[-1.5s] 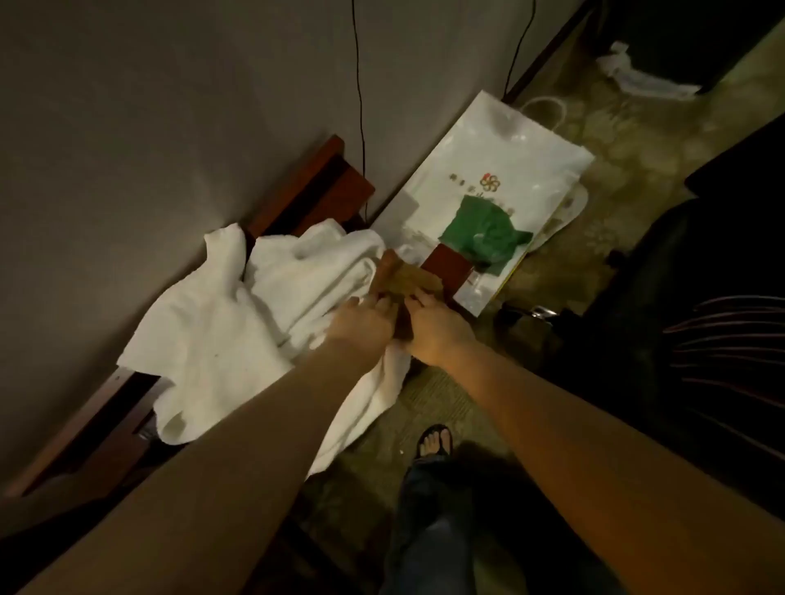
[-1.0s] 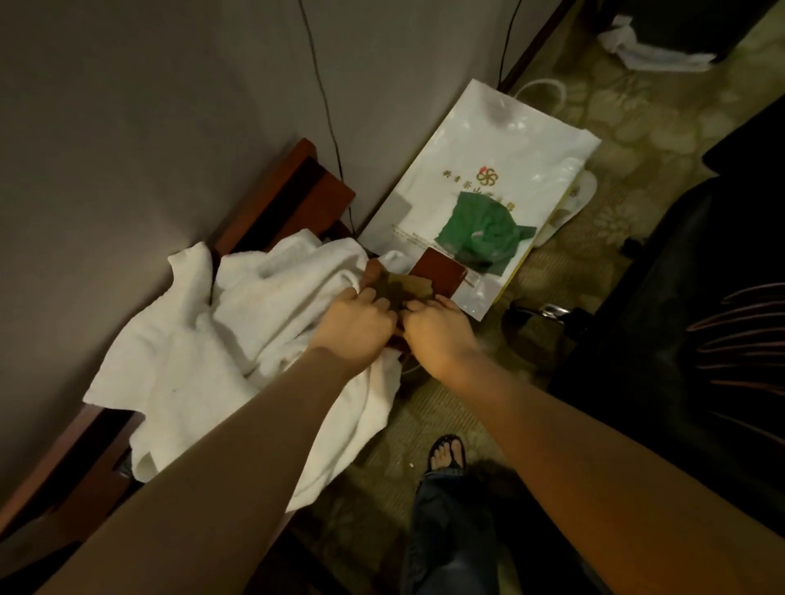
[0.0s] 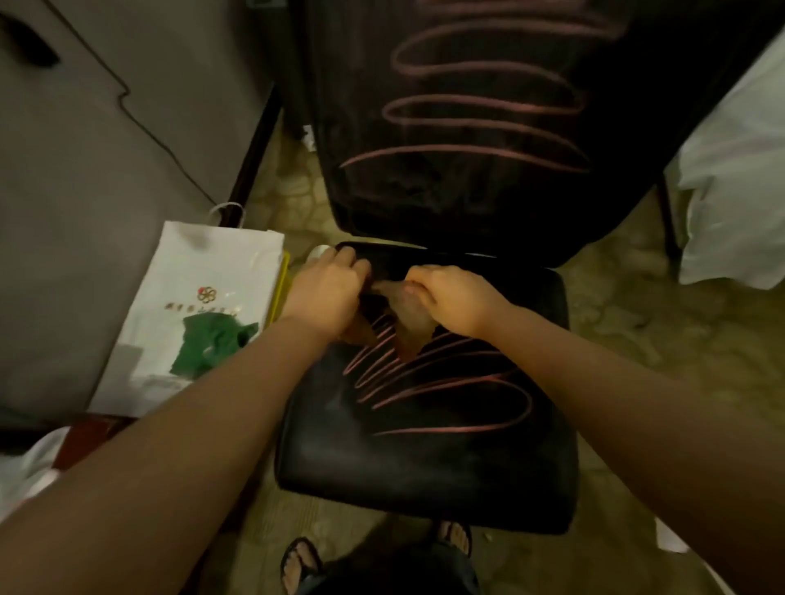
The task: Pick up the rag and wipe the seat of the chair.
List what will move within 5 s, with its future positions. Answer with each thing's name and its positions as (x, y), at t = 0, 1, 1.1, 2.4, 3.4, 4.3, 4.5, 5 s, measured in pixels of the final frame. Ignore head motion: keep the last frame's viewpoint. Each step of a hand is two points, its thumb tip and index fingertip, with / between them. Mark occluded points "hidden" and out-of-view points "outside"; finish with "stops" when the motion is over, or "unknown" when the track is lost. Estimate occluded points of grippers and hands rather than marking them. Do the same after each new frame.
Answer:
brown rag: (395, 317) (426, 351) (422, 356) (408, 342) (415, 351) (418, 426) (529, 417) (509, 413)
left hand: (352, 286)/(357, 268) (377, 304)/(374, 280) (376, 306)/(376, 281) (364, 286)/(356, 267) (361, 315)/(355, 296) (406, 348)/(388, 314) (409, 352)/(386, 317) (466, 325)/(449, 293)
right hand: (404, 283)/(404, 288) (373, 324)/(400, 297) (369, 334)/(382, 310) (364, 356)/(359, 334) (380, 340)/(395, 316) (389, 450)/(381, 415) (503, 391)/(517, 367) (483, 408)/(488, 380)

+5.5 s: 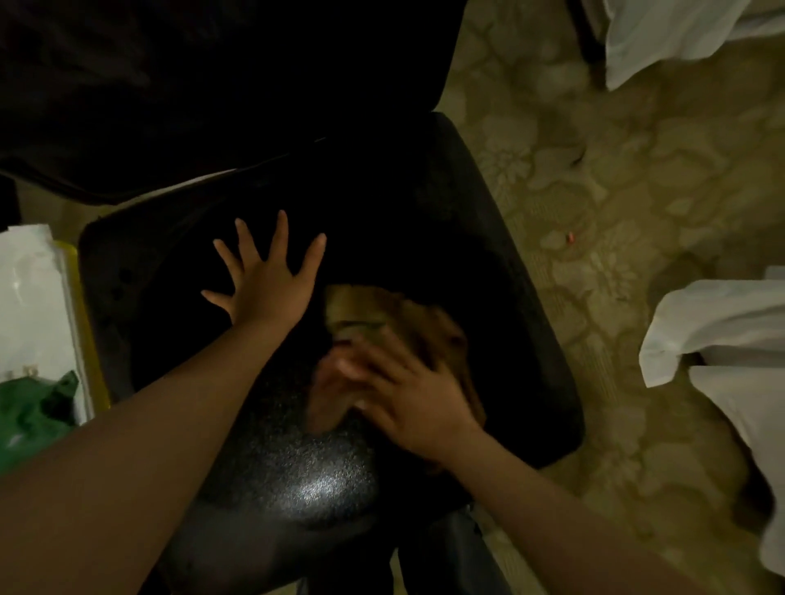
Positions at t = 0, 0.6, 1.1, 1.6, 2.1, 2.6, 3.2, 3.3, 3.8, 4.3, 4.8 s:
brown rag: (395, 362) (400, 287) (422, 177) (434, 162) (381, 163) (249, 208) (227, 204) (186, 226) (176, 439) (235, 480) (246, 531)
left hand: (319, 238)/(284, 208) (315, 242)/(285, 215) (312, 179)/(289, 156) (313, 173)/(298, 158) (137, 228)/(139, 225) (34, 321)/(41, 312) (6, 336)/(59, 316) (8, 328)/(56, 303) (81, 396)/(88, 387) (117, 362)/(116, 345) (150, 427)/(134, 392)
right hand: (364, 395)/(347, 357) (349, 325)/(338, 290) (347, 136)/(360, 104) (384, 115)/(403, 96) (308, 168)/(299, 134) (212, 190)/(230, 181) (183, 211)/(193, 194) (140, 238)/(130, 215) (174, 519)/(177, 523) (252, 565)/(231, 563) outside

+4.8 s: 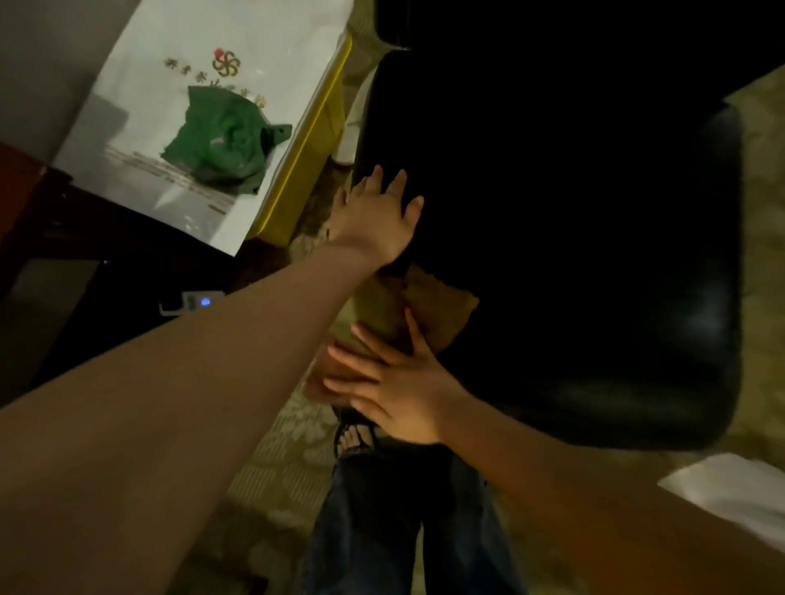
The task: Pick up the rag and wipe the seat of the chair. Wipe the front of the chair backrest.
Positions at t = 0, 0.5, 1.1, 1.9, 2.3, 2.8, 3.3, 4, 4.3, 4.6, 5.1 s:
brown rag: (392, 329) (426, 332) (491, 381) (563, 379) (643, 391) (697, 300) (688, 318) (702, 270) (499, 218) (502, 212) (719, 54)
left hand: (413, 197)/(401, 167) (451, 231)/(411, 202) (488, 245)/(436, 209) (670, 308)/(627, 235) (707, 289)/(673, 229) (670, 272)/(643, 207) (665, 282)/(644, 212) (573, 251)/(572, 177) (434, 195)/(422, 147) (475, 176)/(438, 170) outside
right hand: (350, 398)/(326, 382) (333, 361)/(335, 313) (395, 387)/(382, 344) (510, 394)/(495, 380) (570, 372)/(583, 340) (743, 253)/(759, 238) (733, 266)/(747, 255) (668, 209)/(679, 186) (416, 227)/(410, 202) (536, 184)/(534, 175) (744, 90)/(760, 75)

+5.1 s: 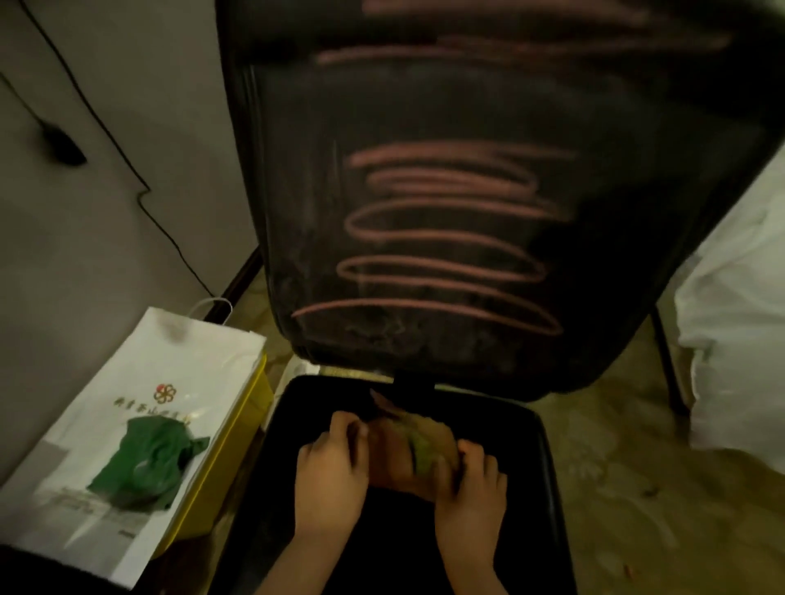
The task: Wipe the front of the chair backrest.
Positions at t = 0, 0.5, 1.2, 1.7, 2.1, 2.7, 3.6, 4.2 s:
brown rag: (411, 451) (525, 378) (436, 76) (496, 115) (534, 113) (613, 131) (358, 48) (359, 13)
left hand: (363, 425)/(364, 418) (412, 248)/(425, 253) (356, 22)/(348, 41) outside outside outside outside outside
right hand: (443, 457)/(456, 439) (553, 327)/(503, 347) (437, 30)/outside (513, 75)/(542, 48) (554, 83)/(568, 63) (635, 91)/(651, 74) (318, 7)/outside outside

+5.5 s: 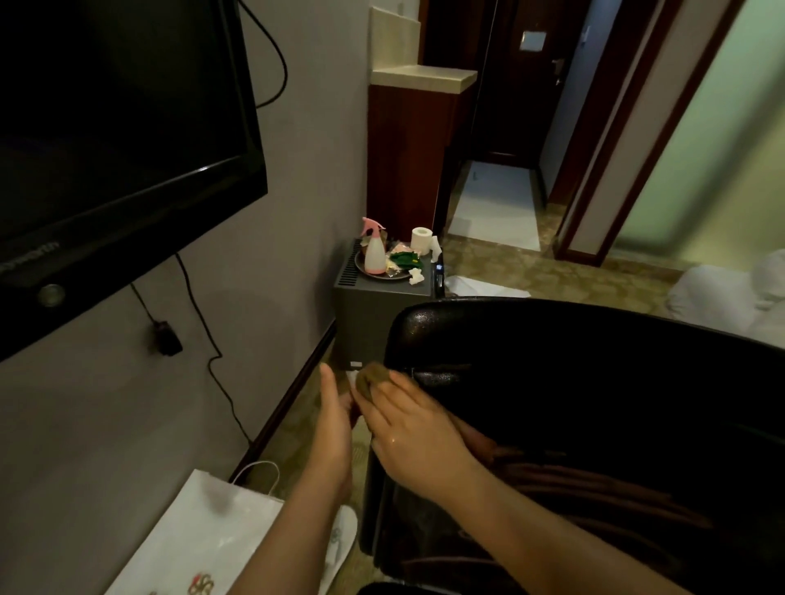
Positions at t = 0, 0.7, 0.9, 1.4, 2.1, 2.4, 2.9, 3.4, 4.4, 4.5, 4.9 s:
brown rag: (417, 423) (549, 432) (482, 405) (656, 454) (737, 466) outside outside outside (724, 540) (723, 532) (604, 519)
left hand: (330, 360)/(384, 372) (399, 297)/(427, 313) (406, 301)/(428, 323) (402, 296)/(421, 320) (738, 337)/(685, 314) outside/(780, 351) outside/(769, 357) outside/(763, 361) (647, 394)/(632, 352) (550, 416)/(531, 369) (483, 411)/(479, 369)
right hand: (377, 431)/(369, 394) (541, 401)/(534, 364) (458, 386)/(448, 361) (662, 415)/(659, 385) (753, 426)/(731, 406) outside outside outside (669, 514)/(678, 463) (676, 494)/(716, 451) (573, 497)/(578, 444)

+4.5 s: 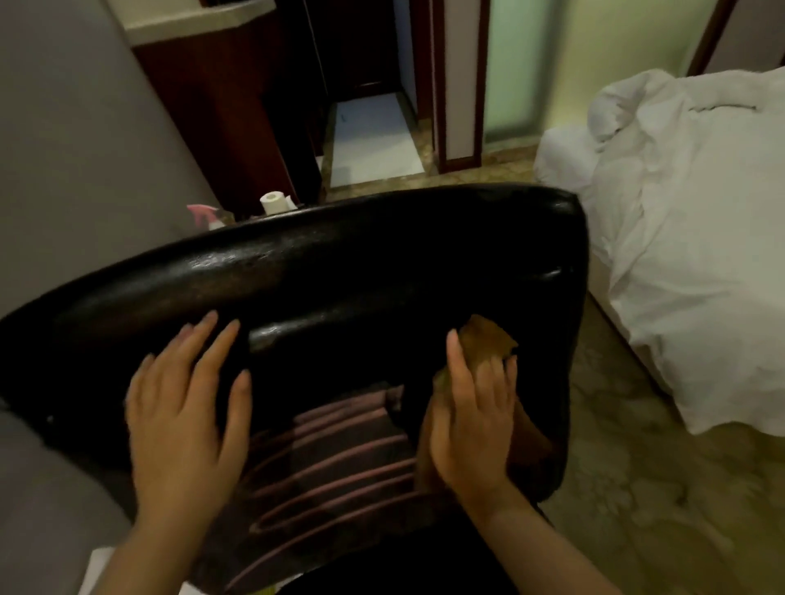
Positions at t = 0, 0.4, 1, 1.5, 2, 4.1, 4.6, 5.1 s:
brown rag: (485, 399) (385, 436) (335, 429) (296, 534) (272, 523) hidden hidden (414, 504)
left hand: (240, 368)/(226, 319) (172, 394)/(172, 344) (102, 438)/(111, 385) (109, 520)/(103, 459) (56, 501)/(70, 455) (254, 519)/(181, 465) (330, 483)/(288, 440) (327, 459)/(273, 418)
right hand: (447, 379)/(460, 320) (361, 426)/(342, 372) (321, 431)/(265, 392) (279, 543)/(275, 528) (261, 543)/(240, 533) unknown

